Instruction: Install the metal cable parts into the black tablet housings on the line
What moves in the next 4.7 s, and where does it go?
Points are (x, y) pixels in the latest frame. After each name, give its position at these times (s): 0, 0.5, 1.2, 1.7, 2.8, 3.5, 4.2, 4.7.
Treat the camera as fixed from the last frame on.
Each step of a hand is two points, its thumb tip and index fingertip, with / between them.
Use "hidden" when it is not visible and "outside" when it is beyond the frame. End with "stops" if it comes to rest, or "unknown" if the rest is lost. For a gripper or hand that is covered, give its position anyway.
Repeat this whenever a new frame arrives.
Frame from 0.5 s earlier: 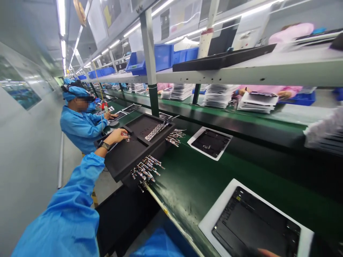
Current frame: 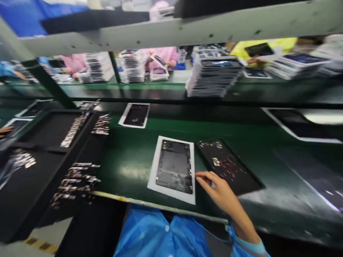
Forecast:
flex cable with small board: (79, 172) (140, 184) (168, 166) (179, 170) (187, 173) (188, 174) (189, 173) (192, 173)
right hand: (197, 178)/(194, 178) (192, 188)/(188, 183) (198, 180)/(200, 188) (195, 178)/(193, 180) (190, 178)/(187, 182) (190, 178)/(189, 182) (189, 177)/(186, 179) (191, 176)/(189, 181)

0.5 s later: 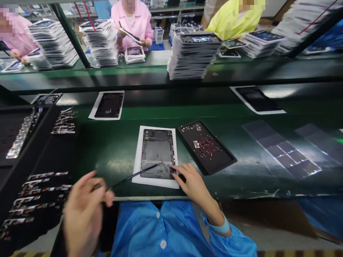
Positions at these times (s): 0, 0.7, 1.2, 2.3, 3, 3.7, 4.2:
flex cable with small board: (115, 185) (149, 157) (160, 158) (168, 159) (169, 160) (170, 159) (172, 159)
left hand: (117, 178)/(109, 166) (145, 161)/(137, 159) (158, 164)/(154, 158) (167, 163)/(162, 159) (167, 164)/(163, 160) (166, 165)/(165, 152) (167, 166)/(168, 155)
right hand: (174, 172)/(170, 168) (179, 163)/(181, 171) (176, 162)/(174, 165) (171, 164)/(168, 168) (171, 164)/(170, 168) (170, 163)/(168, 166) (172, 162)/(170, 167)

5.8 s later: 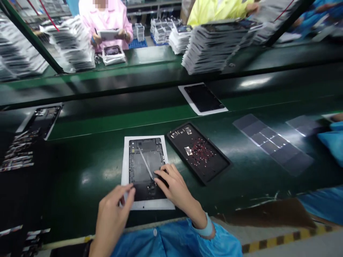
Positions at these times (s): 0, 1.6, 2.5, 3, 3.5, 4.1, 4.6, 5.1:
panel of metal cable parts: hidden hidden hidden hidden hidden hidden (63, 216) (109, 194)
left hand: (134, 185)/(136, 180) outside unknown
right hand: (157, 178)/(154, 177) (141, 200)/(140, 197) outside outside unknown

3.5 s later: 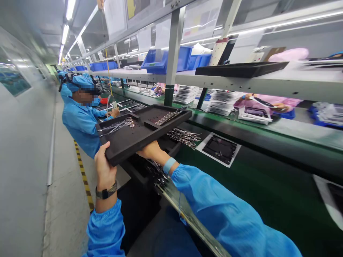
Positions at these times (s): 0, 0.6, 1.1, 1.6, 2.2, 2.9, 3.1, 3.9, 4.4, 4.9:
large black parts tray: (142, 129) (135, 117) (144, 142) (200, 140) stops
panel of metal cable parts: hidden hidden (223, 193) (223, 210) (214, 207) (213, 206) (211, 203) (212, 204) (214, 208) (216, 207)
left hand: (110, 142)/(109, 143) (102, 135)/(101, 133) (123, 161)/(122, 164) (195, 200)/(188, 188) (212, 197)/(213, 195) (213, 186)/(213, 189) (215, 185)/(214, 188) (204, 178)/(205, 182) (211, 217)/(219, 211) (206, 212)/(222, 214)

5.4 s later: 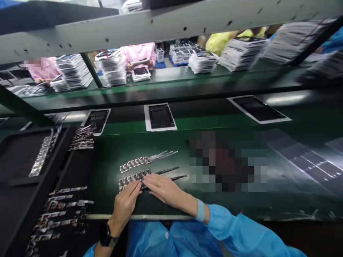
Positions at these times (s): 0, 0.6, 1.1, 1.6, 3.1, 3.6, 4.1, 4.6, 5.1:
black tablet housing: (161, 116) (161, 116) (161, 116) (161, 116) (161, 116) (161, 116) (161, 116) (128, 121) (130, 126)
panel of metal cable parts: (135, 181) (133, 178) (132, 177) (132, 177) (127, 169) (124, 162) (111, 155) (107, 162) (107, 162)
left hand: (138, 191)/(143, 185) (126, 191)/(131, 188) (134, 188)/(136, 184) (133, 189)/(136, 185) (128, 168)/(118, 159) (136, 154)/(122, 149) (126, 167)/(121, 155) (113, 224)/(112, 197) outside
right hand: (149, 191)/(140, 184) (144, 183)/(139, 181) stops

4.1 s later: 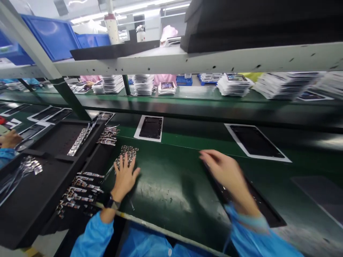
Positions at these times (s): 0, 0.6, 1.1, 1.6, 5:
black tablet housing: (151, 128) (141, 127) (142, 132) (144, 138) hidden
left hand: (137, 169)/(135, 157) (119, 214)/(122, 191) (10, 179)/(15, 177) (32, 165)/(25, 170) (29, 173)/(17, 172)
right hand: (202, 151)/(201, 155) (152, 131)/(157, 131) unknown

